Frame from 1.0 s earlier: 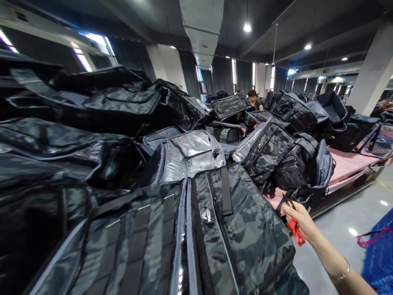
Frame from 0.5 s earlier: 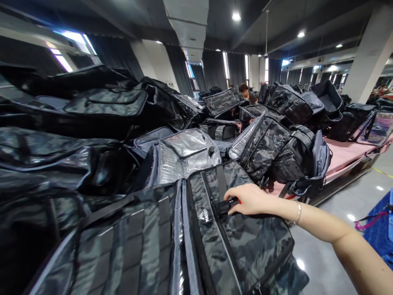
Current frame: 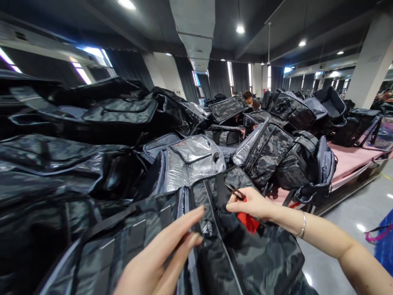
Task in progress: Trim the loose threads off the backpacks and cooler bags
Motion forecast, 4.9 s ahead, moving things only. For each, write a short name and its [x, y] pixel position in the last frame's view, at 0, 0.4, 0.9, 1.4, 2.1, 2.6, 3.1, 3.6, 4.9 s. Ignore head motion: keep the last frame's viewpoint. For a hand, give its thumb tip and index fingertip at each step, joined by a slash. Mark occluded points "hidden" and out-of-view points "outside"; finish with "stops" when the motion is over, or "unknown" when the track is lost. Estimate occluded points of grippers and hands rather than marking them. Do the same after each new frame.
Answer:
red-handled thread snips: [243, 205] [236, 204] [233, 204] [235, 202] [231, 204] [235, 199] [234, 204] [237, 214] [274, 200]
camouflage backpack with black webbing and white logo: [187, 250] [182, 242] [180, 242] [182, 242] [181, 241] [180, 241] [180, 244] [181, 244] [174, 273]
left hand: [205, 235]/[207, 208] [219, 219]/[218, 213] [214, 214]/[214, 215] [212, 213]/[213, 213] [211, 210]/[212, 214] [212, 211]/[214, 217] [212, 214]/[214, 212] [207, 223]/[217, 215] unknown
right hand: [223, 208]/[231, 208] [217, 208]/[228, 210] [227, 210]/[224, 204] [230, 207]/[226, 203] [225, 210]/[222, 202] [228, 203]/[225, 199] [229, 206]/[223, 203] [220, 213]/[228, 217] [265, 188]/[265, 189]

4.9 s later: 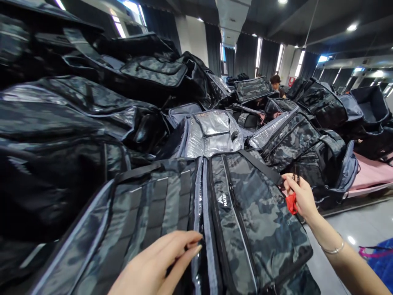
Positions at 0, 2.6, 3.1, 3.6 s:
red-handled thread snips: [294, 192] [288, 231] [286, 255] [277, 262]
camouflage backpack with black webbing and white logo: [193, 229] [192, 245] [196, 237] [199, 237]
right hand: [287, 177]/[284, 178] [263, 231]/[262, 238] [289, 255]/[271, 244] [283, 256]/[266, 249]

